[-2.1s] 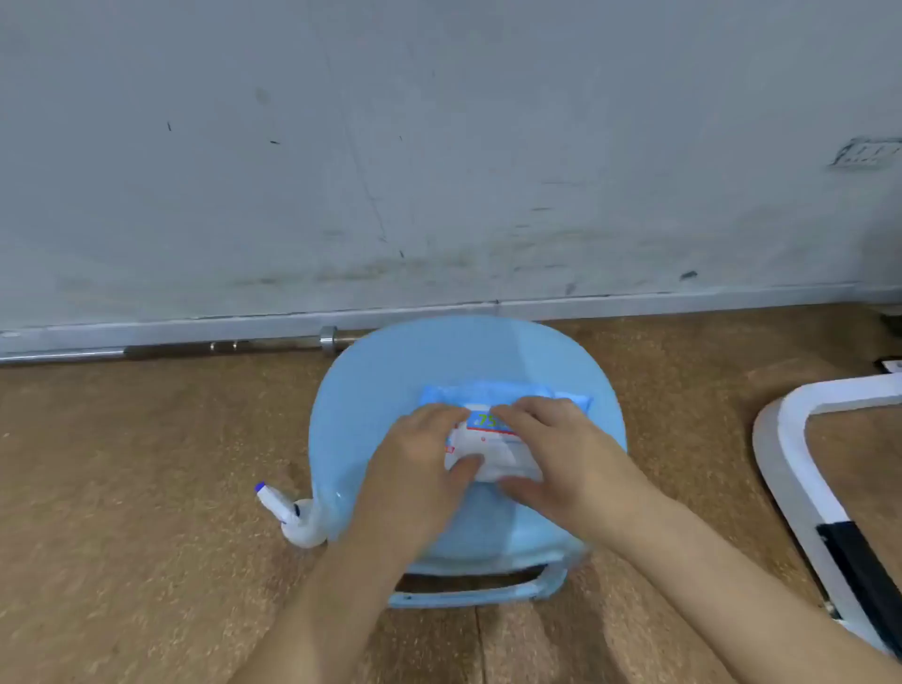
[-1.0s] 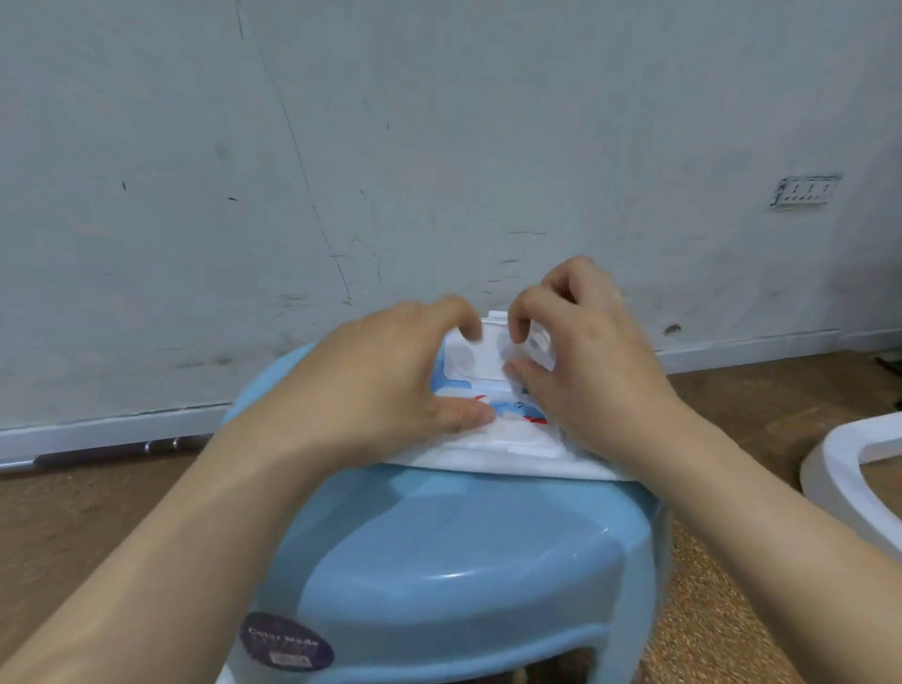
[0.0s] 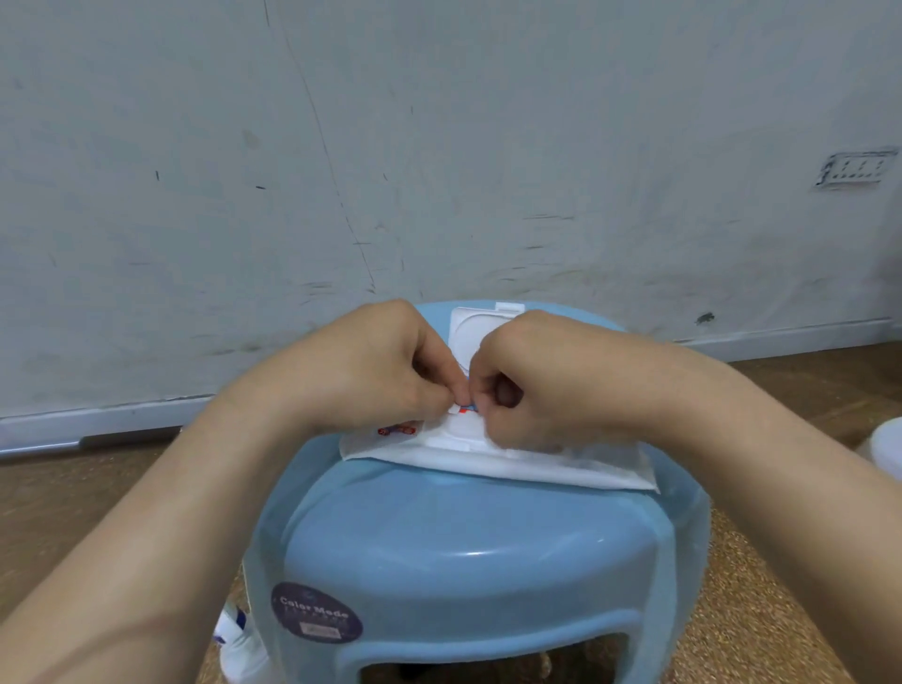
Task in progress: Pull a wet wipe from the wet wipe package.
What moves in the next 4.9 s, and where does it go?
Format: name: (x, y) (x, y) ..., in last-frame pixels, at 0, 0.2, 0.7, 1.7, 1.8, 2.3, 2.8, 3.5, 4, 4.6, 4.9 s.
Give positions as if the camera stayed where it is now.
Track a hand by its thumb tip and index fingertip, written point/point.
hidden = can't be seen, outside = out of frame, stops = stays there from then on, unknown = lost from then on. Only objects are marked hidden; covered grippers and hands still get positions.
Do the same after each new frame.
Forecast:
blue and white wet wipe package: (486, 440) (487, 436) (501, 427) (499, 419) (500, 419) (507, 425) (496, 427) (480, 421) (481, 417) (492, 440) (480, 449)
white wet wipe: hidden hidden (494, 404) (490, 372) (486, 371) (495, 371) (481, 371) (481, 374) (493, 341) (488, 411) (594, 386)
left hand: (446, 396)/(482, 406) (491, 410)/(487, 405) (489, 393)/(492, 393) (481, 362)/(469, 381) (466, 341)/(463, 373) (482, 381)/(476, 358) (489, 324)/(449, 354) (477, 362)/(450, 357) (451, 377)/(485, 386) (486, 439)/(472, 416) (469, 401)/(393, 407)
right hand: (490, 407)/(504, 419) (505, 400)/(505, 405) (497, 412)/(481, 396) (498, 347)/(501, 369) (490, 355)/(493, 355) (500, 335)/(498, 366) (490, 357)/(490, 342) (477, 335)/(470, 341) (526, 274)/(517, 295) (486, 405)/(482, 396) (531, 324)/(541, 301)

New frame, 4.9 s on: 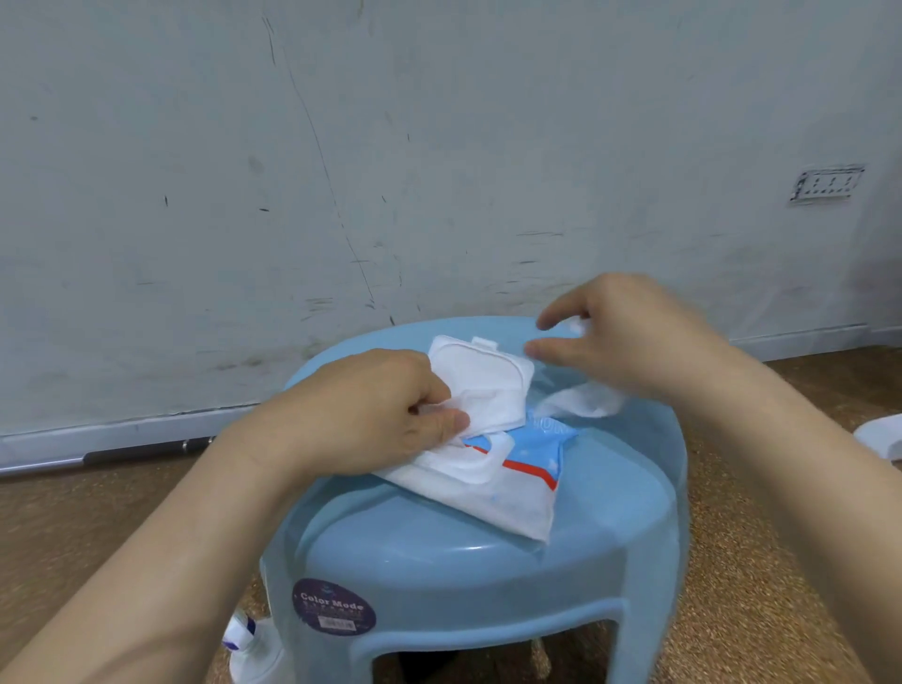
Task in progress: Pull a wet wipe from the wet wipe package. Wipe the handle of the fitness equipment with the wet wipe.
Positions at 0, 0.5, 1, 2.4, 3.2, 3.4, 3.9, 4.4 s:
blue and white wet wipe package: (479, 454) (476, 426) (509, 422) (477, 427) (557, 352) stops
white wet wipe: (581, 395) hidden hidden (568, 352) hidden hidden hidden hidden
left hand: (468, 411)/(399, 418) (448, 394)/(399, 411) (485, 430)/(487, 428) (428, 420)/(471, 433) unknown
right hand: (523, 340)/(532, 318) (480, 325)/(519, 344) (498, 326)/(489, 324) (509, 439)/(483, 441) unknown

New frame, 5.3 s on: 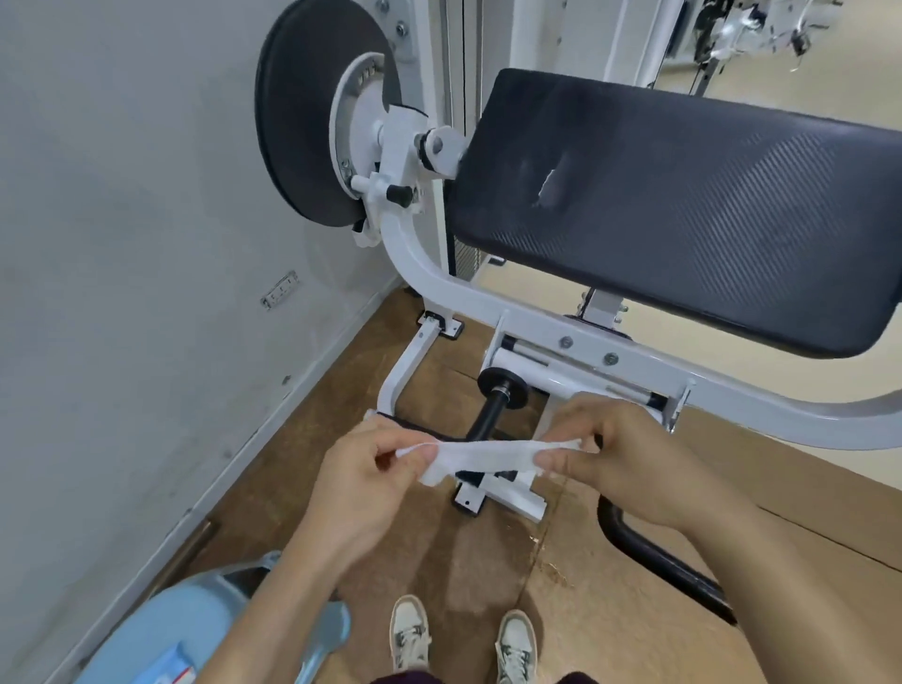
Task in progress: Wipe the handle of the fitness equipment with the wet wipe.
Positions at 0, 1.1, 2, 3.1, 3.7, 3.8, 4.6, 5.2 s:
white wet wipe: (486, 457) (493, 405) (498, 398) (479, 412) (479, 417) (492, 395) (471, 431) (487, 441)
left hand: (433, 445)/(449, 447) (479, 402)/(491, 390) (505, 388)/(503, 398) (488, 434)/(488, 421) (476, 442)/(480, 433) (472, 444)/(478, 436) (466, 418)/(482, 410) (482, 426)/(475, 431)
right hand: (532, 453)/(522, 454) (500, 404)/(497, 392) (504, 403)/(499, 395) (491, 412)/(484, 410) (488, 419)/(481, 415) (501, 396)/(494, 393) (476, 433)/(468, 424) (486, 439)/(486, 432)

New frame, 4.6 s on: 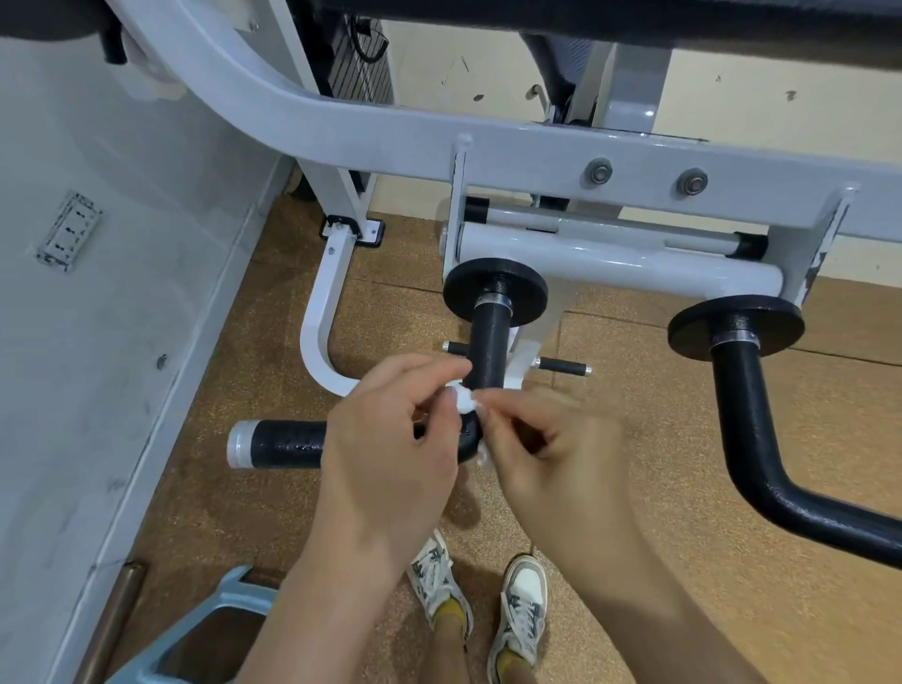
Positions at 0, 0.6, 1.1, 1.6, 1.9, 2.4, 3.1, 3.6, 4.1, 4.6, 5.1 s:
white wet wipe: (464, 399) (499, 409) (459, 400) (428, 419) (450, 433) (414, 436) (412, 461) (342, 445) (347, 444) (229, 444) (266, 431)
left hand: (451, 385)/(479, 357) (488, 388)/(476, 404) (436, 477)/(447, 411) (426, 498)/(442, 418) (453, 481)/(447, 488) (432, 484)/(424, 448) (389, 504)/(390, 459) (237, 466)/(224, 429) (236, 453)/(238, 439) (234, 462)/(232, 440) (262, 476)/(262, 407)
right hand: (479, 406)/(458, 393) (498, 407)/(496, 396) (481, 407)/(477, 427) (432, 447)/(434, 467) (478, 417)/(471, 433) (443, 459)/(432, 440) (432, 458)/(418, 448) (367, 445)/(356, 436) (371, 436)/(364, 451) (247, 447)/(264, 458) (278, 438)/(247, 441)

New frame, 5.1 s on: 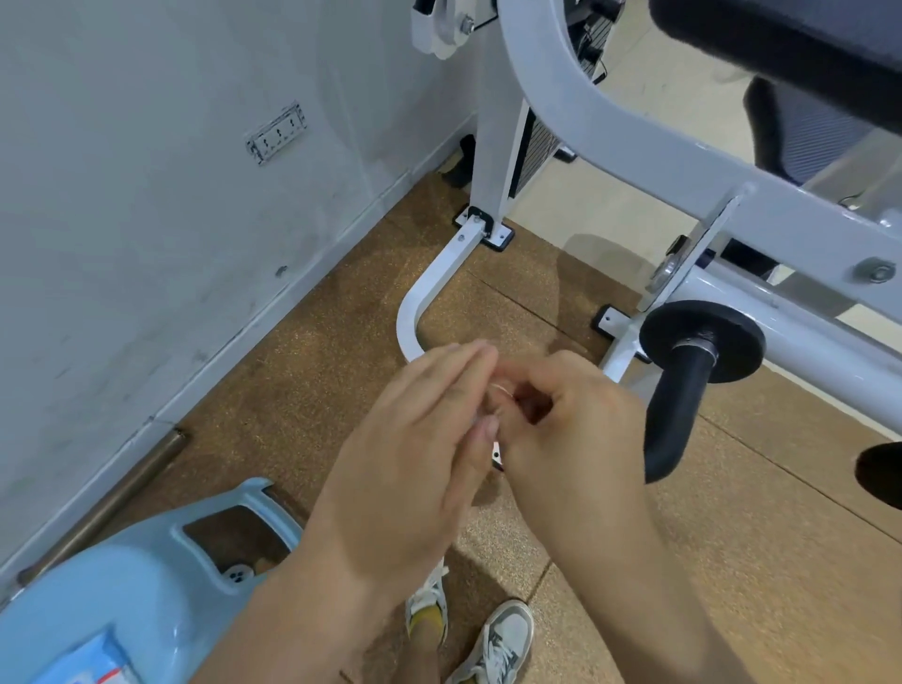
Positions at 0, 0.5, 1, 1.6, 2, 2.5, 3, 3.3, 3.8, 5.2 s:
white wet wipe: (481, 372) (501, 375) (506, 396) (541, 413) (561, 407) (641, 459) (678, 446) (678, 440) (701, 353) (688, 394)
left hand: (496, 411)/(494, 349) (511, 356)/(513, 384) (529, 380)/(536, 378) (560, 411)/(569, 410) (588, 386)/(523, 404) (670, 436)/(608, 453) (674, 430)/(642, 449) (666, 447)/(651, 424) (709, 323)/(691, 330) (684, 365)/(664, 397)
right hand: (496, 383)/(474, 374) (557, 449)/(530, 407) (585, 448)/(583, 417) (596, 451)/(620, 422) (629, 473)/(665, 424) (631, 480)/(676, 424) (645, 484)/(708, 411) (691, 468)/(708, 416) (717, 458)/(724, 434) (703, 450)/(705, 422)

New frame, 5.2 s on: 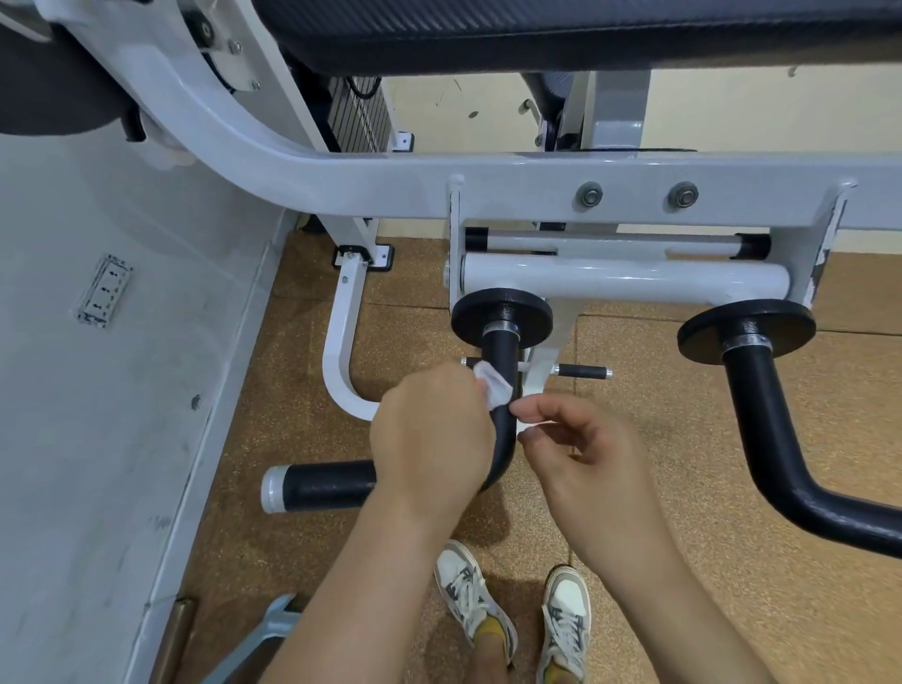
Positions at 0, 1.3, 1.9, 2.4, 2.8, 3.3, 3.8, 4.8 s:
white wet wipe: (492, 385) (524, 342) (514, 424) (513, 466) (445, 520) (392, 526) (270, 533) (301, 481)
left hand: (477, 362)/(475, 398) (493, 433)/(497, 401) (450, 492)/(448, 458) (396, 519)/(389, 466) (382, 567)/(398, 544) (297, 560)/(304, 542) (259, 552)/(254, 527) (273, 465)/(291, 473)
right hand: (526, 426)/(506, 408) (523, 351)/(501, 350) (516, 452)/(509, 408) (508, 480)/(513, 440) (443, 520)/(437, 496) (380, 520)/(377, 503) (276, 524)/(251, 526) (289, 544)/(271, 477)

